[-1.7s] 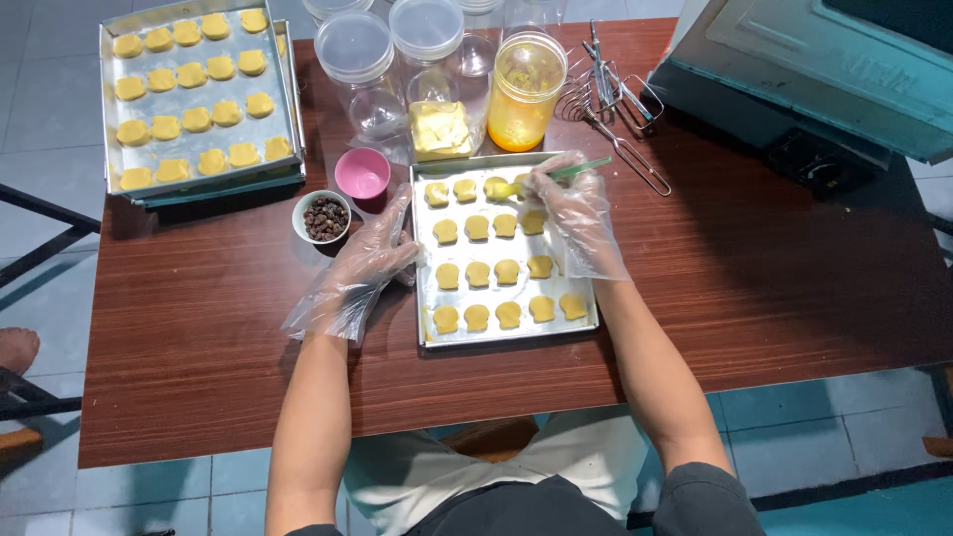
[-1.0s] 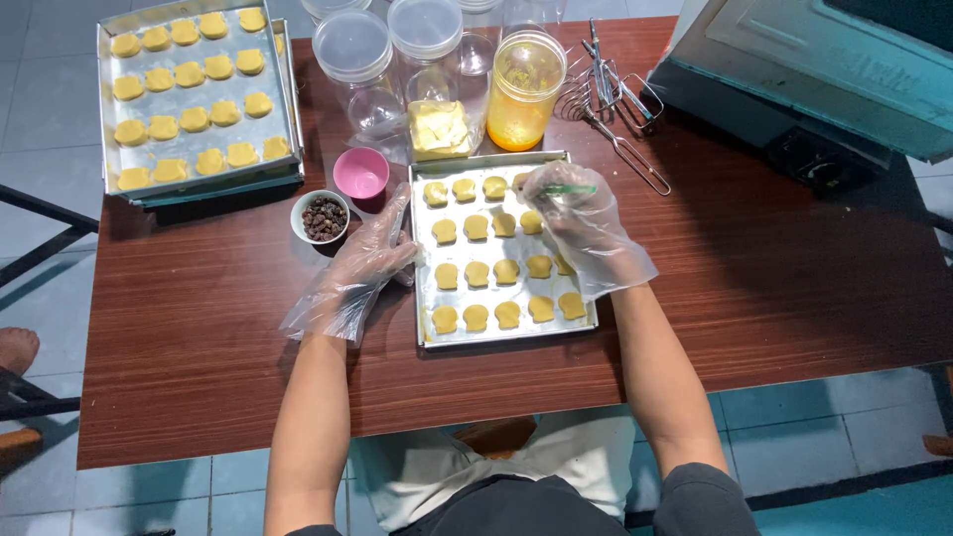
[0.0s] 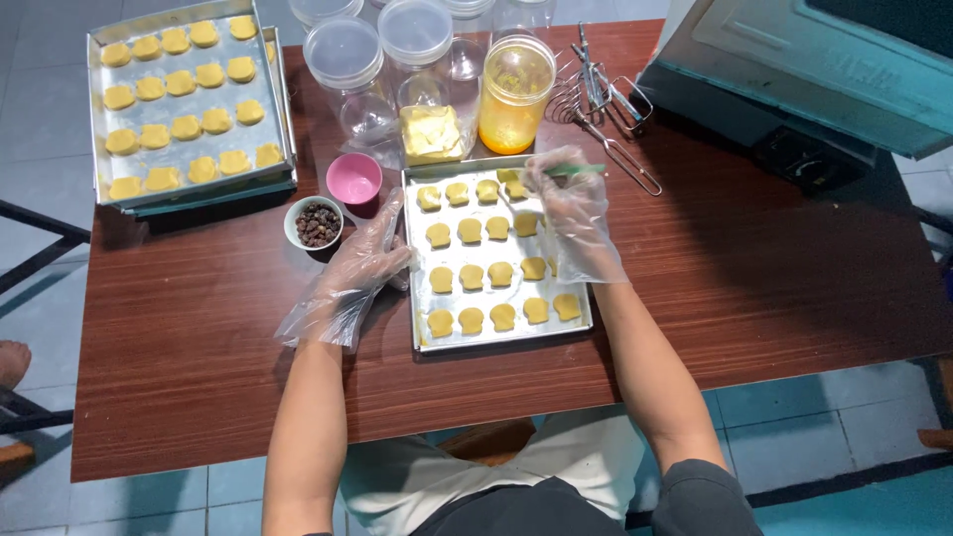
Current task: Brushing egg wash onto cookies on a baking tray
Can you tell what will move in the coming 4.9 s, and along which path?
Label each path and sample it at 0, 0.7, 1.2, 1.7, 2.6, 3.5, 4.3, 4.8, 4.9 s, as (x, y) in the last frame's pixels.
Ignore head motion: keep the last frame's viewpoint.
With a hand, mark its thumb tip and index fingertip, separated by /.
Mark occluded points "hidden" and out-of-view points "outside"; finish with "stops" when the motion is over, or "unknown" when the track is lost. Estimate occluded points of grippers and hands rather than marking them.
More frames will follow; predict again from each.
green-handled pastry brush: (551, 171) (515, 203) (539, 175) (525, 191) (534, 177) (535, 193) (542, 175) (526, 192) (537, 190)
right hand: (519, 172)/(528, 168) (500, 207)/(494, 210) (503, 175)/(511, 170) (512, 198)/(507, 202) (508, 174)/(508, 167) (513, 194)/(515, 200) (513, 171)/(519, 170) (512, 196)/(514, 195) (516, 200)/(518, 194)

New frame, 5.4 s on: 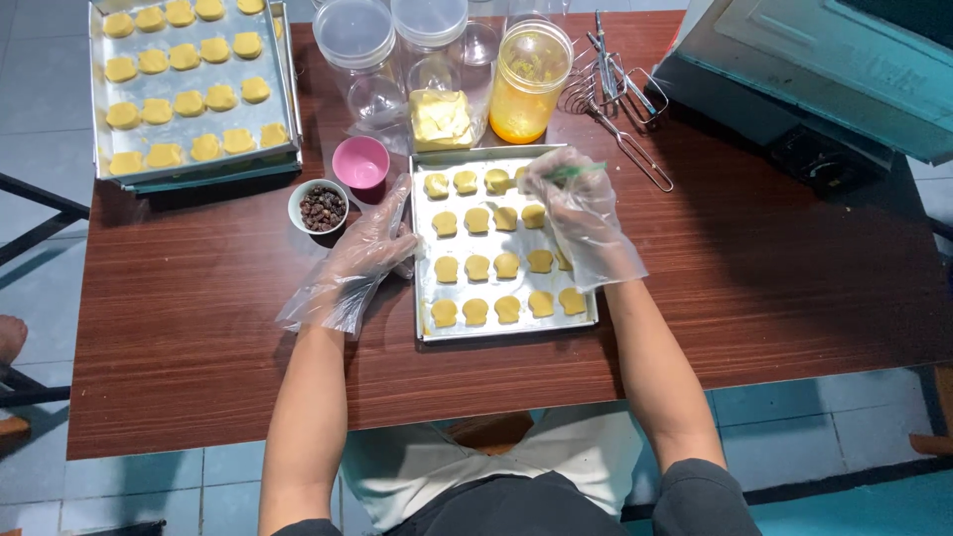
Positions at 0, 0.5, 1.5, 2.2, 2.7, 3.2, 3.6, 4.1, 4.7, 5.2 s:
green-handled pastry brush: (554, 176) (551, 166) (553, 172) (540, 186) (545, 187) (551, 172) (545, 179) (542, 183) (534, 193) (536, 194)
left hand: (417, 253)/(415, 185) (418, 237)/(417, 181) (415, 230)/(420, 183) (419, 248)/(413, 183) (415, 241)/(418, 180) (413, 249)/(411, 185) (413, 249)/(412, 186) (412, 244)/(410, 176) (413, 245)/(412, 179) (423, 246)/(421, 184)
right hand: (519, 178)/(522, 175) (529, 164)/(526, 168) (518, 172)/(523, 170) (530, 185)/(526, 184) (518, 185)/(522, 183) (523, 169)/(535, 166) (537, 187)/(522, 181) (526, 190)/(527, 187) (527, 200)/(531, 192) (521, 188)/(520, 195)

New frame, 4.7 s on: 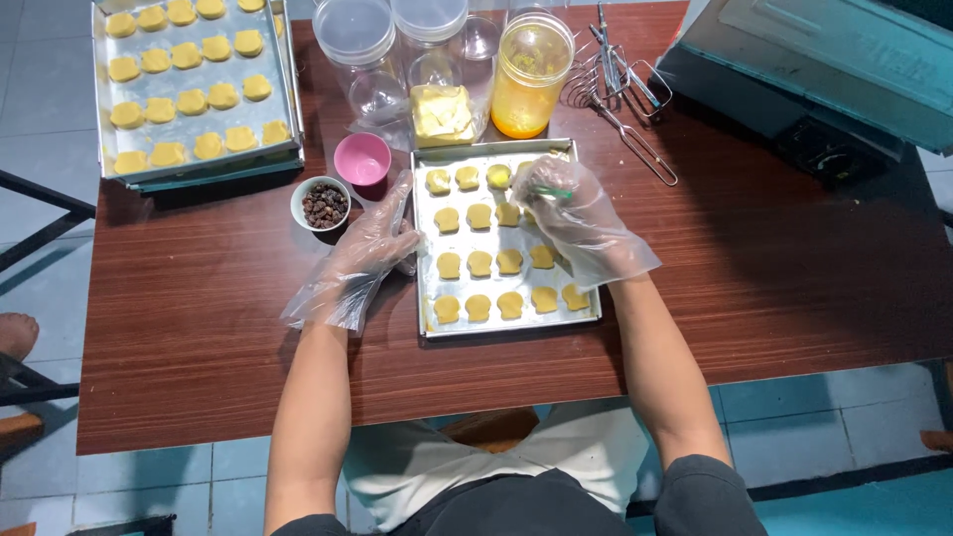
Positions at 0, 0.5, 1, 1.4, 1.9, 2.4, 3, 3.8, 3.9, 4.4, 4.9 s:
green-handled pastry brush: (535, 188) (537, 189) (546, 183) (535, 186) (547, 167) (531, 188) (549, 165) (572, 156) (556, 159) (547, 166) (529, 179)
right hand: (528, 195)/(532, 187) (522, 183)/(521, 190) (524, 191)/(527, 190) (514, 188)/(516, 195) (512, 160)/(521, 158) (516, 174)/(514, 184) (513, 158)/(525, 155) (538, 148)/(552, 140) (518, 152)/(531, 141) (516, 159)/(527, 155) (509, 178)/(513, 165)

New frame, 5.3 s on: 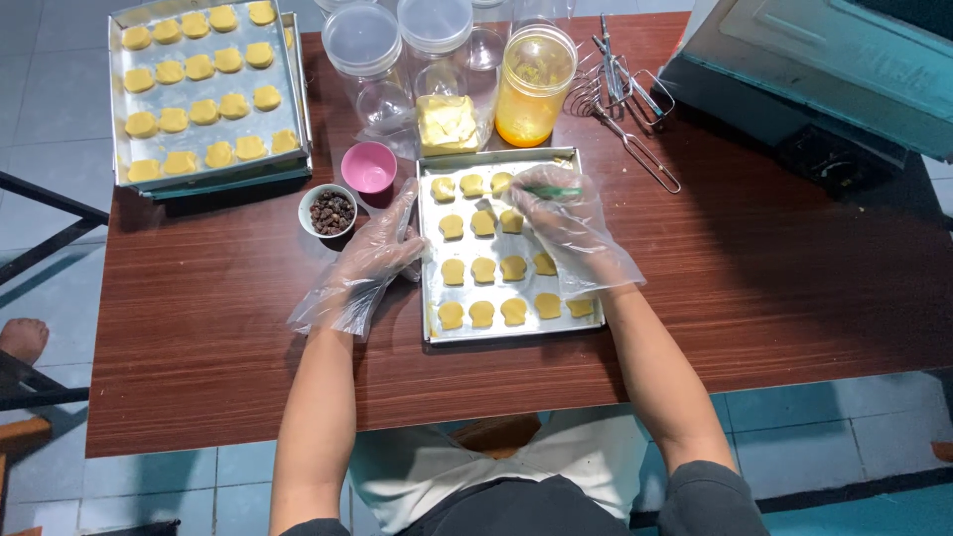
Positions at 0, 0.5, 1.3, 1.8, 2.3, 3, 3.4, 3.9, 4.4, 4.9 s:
green-handled pastry brush: (533, 191) (526, 192) (516, 191) (483, 207) (483, 206) (572, 158) (558, 170) (577, 166) (554, 184) (539, 192)
left hand: (422, 227)/(424, 186) (416, 248)/(415, 183) (418, 247)/(416, 184) (424, 247)/(423, 194) (419, 247)/(418, 187) (416, 247)/(416, 181) (420, 237)/(421, 181) (414, 246)/(413, 179) stops
right hand: (505, 195)/(503, 181) (496, 192)/(493, 183) (501, 199)/(495, 183) (466, 210)/(458, 194) (468, 207)/(459, 195) (542, 159)/(551, 145) (526, 165)/(547, 162) (541, 164)/(562, 156) (522, 192)/(523, 184) (523, 215)/(522, 208)

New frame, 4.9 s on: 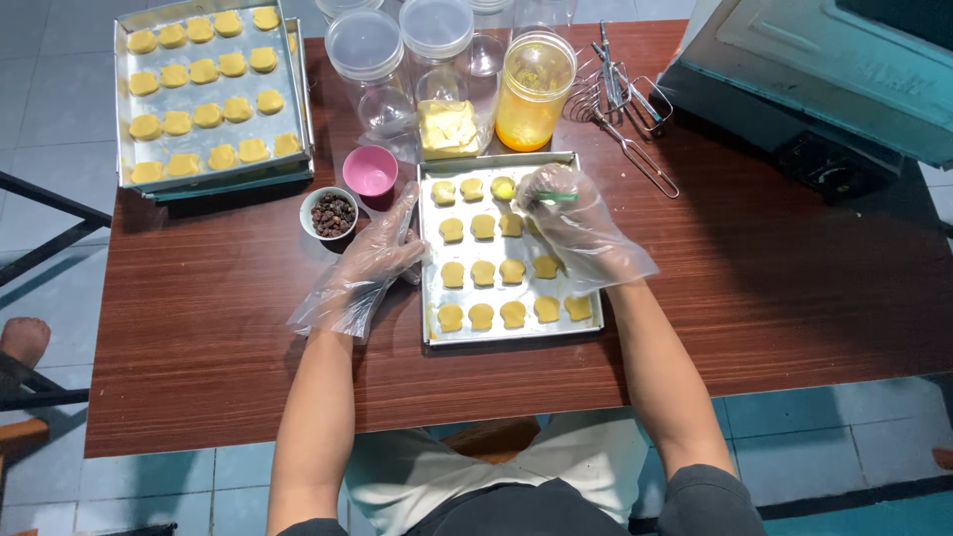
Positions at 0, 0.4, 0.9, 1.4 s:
green-handled pastry brush: (541, 195) (543, 192) (556, 176) (553, 182)
right hand: (524, 218)/(524, 210) (527, 190)/(528, 192) (517, 178)/(526, 177) (534, 177)/(532, 185)

